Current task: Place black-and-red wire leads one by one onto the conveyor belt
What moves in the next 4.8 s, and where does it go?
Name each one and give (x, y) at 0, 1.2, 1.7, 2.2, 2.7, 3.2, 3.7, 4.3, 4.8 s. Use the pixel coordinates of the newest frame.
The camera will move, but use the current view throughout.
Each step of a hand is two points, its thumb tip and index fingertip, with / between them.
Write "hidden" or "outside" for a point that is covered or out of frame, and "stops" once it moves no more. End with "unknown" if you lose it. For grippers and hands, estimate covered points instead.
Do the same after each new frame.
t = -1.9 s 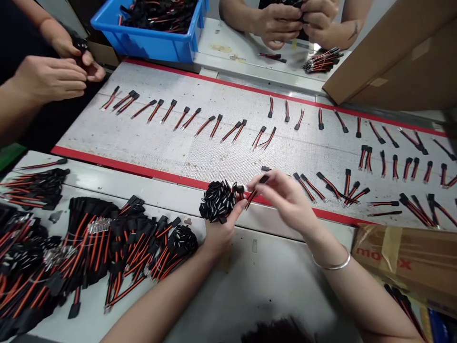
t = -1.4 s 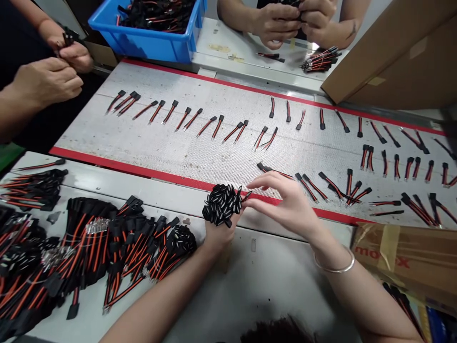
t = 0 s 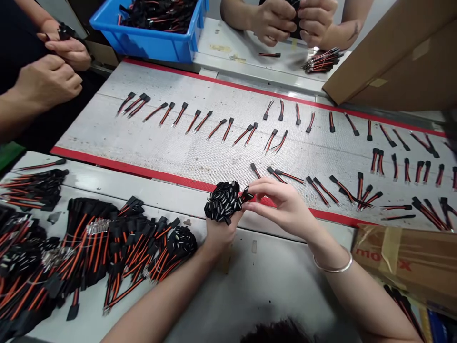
bundle of black-and-red wire leads: (224, 202) hidden (247, 209) (223, 196) (223, 204) (222, 205) (229, 204) (227, 204) (224, 202)
black-and-red wire lead: (246, 195) (271, 182) stops
black-and-red wire lead: hidden (253, 194) (280, 175) (278, 167) (307, 175) stops
right hand: (247, 205)/(243, 199) (254, 196)/(250, 200) (272, 170)/(271, 175) (275, 171)/(271, 171) (252, 204)/(243, 205) (253, 208)/(240, 207) (254, 205)/(247, 203) (253, 204)/(248, 202) (249, 204)/(247, 206)

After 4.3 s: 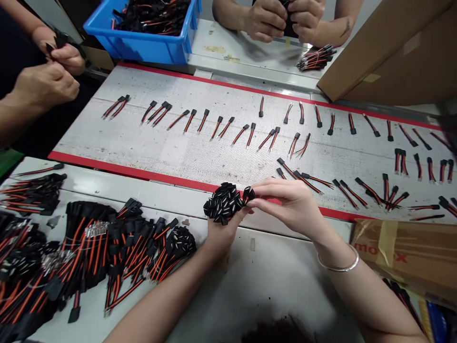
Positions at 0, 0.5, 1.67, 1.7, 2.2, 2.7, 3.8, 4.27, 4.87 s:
black-and-red wire lead: (248, 194) (246, 193) (270, 165) stops
black-and-red wire lead: hidden hidden (249, 193) (249, 194) (284, 170) stops
black-and-red wire lead: hidden hidden hidden hidden hidden (246, 196) (269, 173) (278, 172) (278, 172)
left hand: (252, 203)/(253, 205) (251, 202)/(250, 199) (252, 203)/(249, 203) (252, 203)/(249, 204) (247, 201)/(244, 203) (249, 201)/(245, 202) (246, 198)/(242, 194) (250, 207)/(244, 202) unknown
right hand: (249, 202)/(244, 200) (245, 202)/(244, 204) (246, 202)/(246, 201) (246, 203)/(247, 202) (255, 181)/(254, 178) (244, 202)/(240, 202) (264, 166)/(268, 174) (250, 210)/(244, 203) (247, 209)/(244, 205)

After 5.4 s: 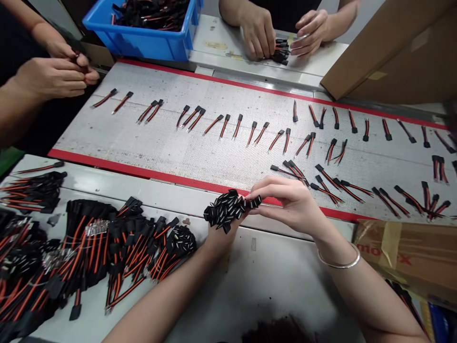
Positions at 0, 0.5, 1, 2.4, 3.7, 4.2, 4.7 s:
small bunch of black-and-red wire leads: (253, 202) (253, 201) (252, 199) (283, 174) stops
small bunch of black-and-red wire leads: hidden hidden hidden hidden (258, 200) (256, 194) (275, 174)
right hand: (250, 211)/(245, 204) (247, 206)/(247, 203) (247, 204)/(247, 201) (282, 171)/(280, 177) (249, 206)/(248, 205) (246, 206)/(251, 204) (265, 172)/(266, 172)

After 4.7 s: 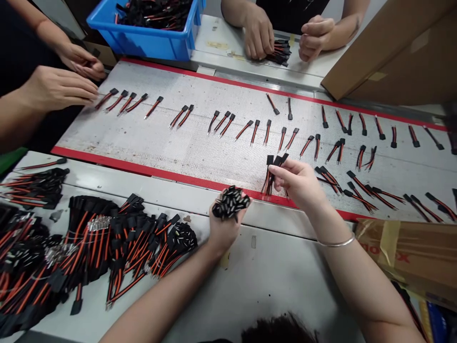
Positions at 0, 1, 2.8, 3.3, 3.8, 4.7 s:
bundle of black-and-red wire leads: (230, 203) (232, 201) hidden (221, 217) (219, 211) (215, 202)
small bunch of black-and-red wire leads: (275, 172) (282, 174) (288, 172) stops
small bunch of black-and-red wire leads: hidden hidden (262, 200) (263, 195) (266, 195) (258, 170)
right hand: (265, 171)/(266, 171) (278, 169)/(280, 176) (245, 209)/(245, 204) (248, 203)/(246, 200) (247, 208)/(247, 202) (248, 168)/(252, 171)

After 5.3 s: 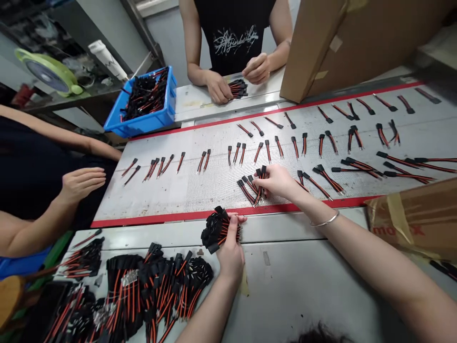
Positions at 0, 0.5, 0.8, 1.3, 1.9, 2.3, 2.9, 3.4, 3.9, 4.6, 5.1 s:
bundle of black-and-red wire leads: (216, 228) (217, 227) (218, 227) (219, 228) (226, 225) (233, 243) (230, 245) (230, 247) (230, 245) (236, 243) (232, 254)
left hand: (236, 214)/(235, 216) (236, 213)/(235, 216) (237, 214)/(236, 217) (238, 214)/(238, 217) (244, 217)/(246, 213) (249, 221)/(249, 221) (247, 221)/(251, 220) (247, 222)/(252, 226) (246, 221)/(251, 223) (252, 221)/(255, 223) (248, 224)/(253, 220)
right hand: (255, 181)/(256, 182) (272, 175)/(273, 163) (256, 187)/(256, 194) (251, 194)/(250, 198) (245, 209)/(238, 202) (245, 231)/(230, 225) (241, 226)/(231, 229) (241, 221)/(228, 231) (238, 226)/(228, 228) (240, 235)/(235, 231) (241, 228)/(237, 230)

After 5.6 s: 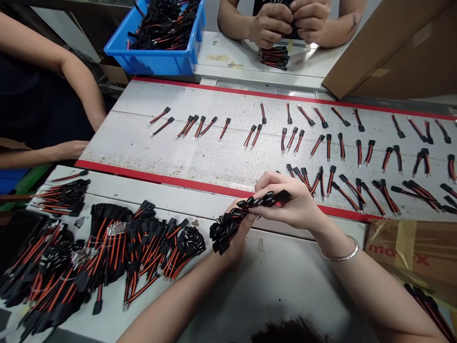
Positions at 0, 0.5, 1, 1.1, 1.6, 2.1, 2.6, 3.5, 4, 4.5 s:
bundle of black-and-red wire leads: (226, 229) (225, 211) (234, 215) (235, 215) (235, 214) (235, 213) (237, 211) (227, 225) (225, 220) (227, 220)
small bunch of black-and-red wire leads: (268, 199) (263, 191) (245, 166) (246, 168) (253, 170) stops
left hand: (252, 210)/(258, 206) (248, 200)/(252, 198) (251, 203)/(257, 206) (252, 205)/(258, 207) (255, 204)/(258, 206) (256, 204)/(258, 206) (257, 202)/(258, 206) (251, 206)/(249, 207) (249, 202)/(251, 206) (247, 203)/(252, 203)
right hand: (250, 209)/(250, 206) (246, 196)/(251, 198) (237, 165)/(240, 165) (242, 165)/(241, 162) (262, 163)/(264, 153) (253, 173)/(242, 169) (271, 172)/(263, 174) (254, 209)/(244, 208) (257, 202)/(248, 202) (259, 201)/(252, 202)

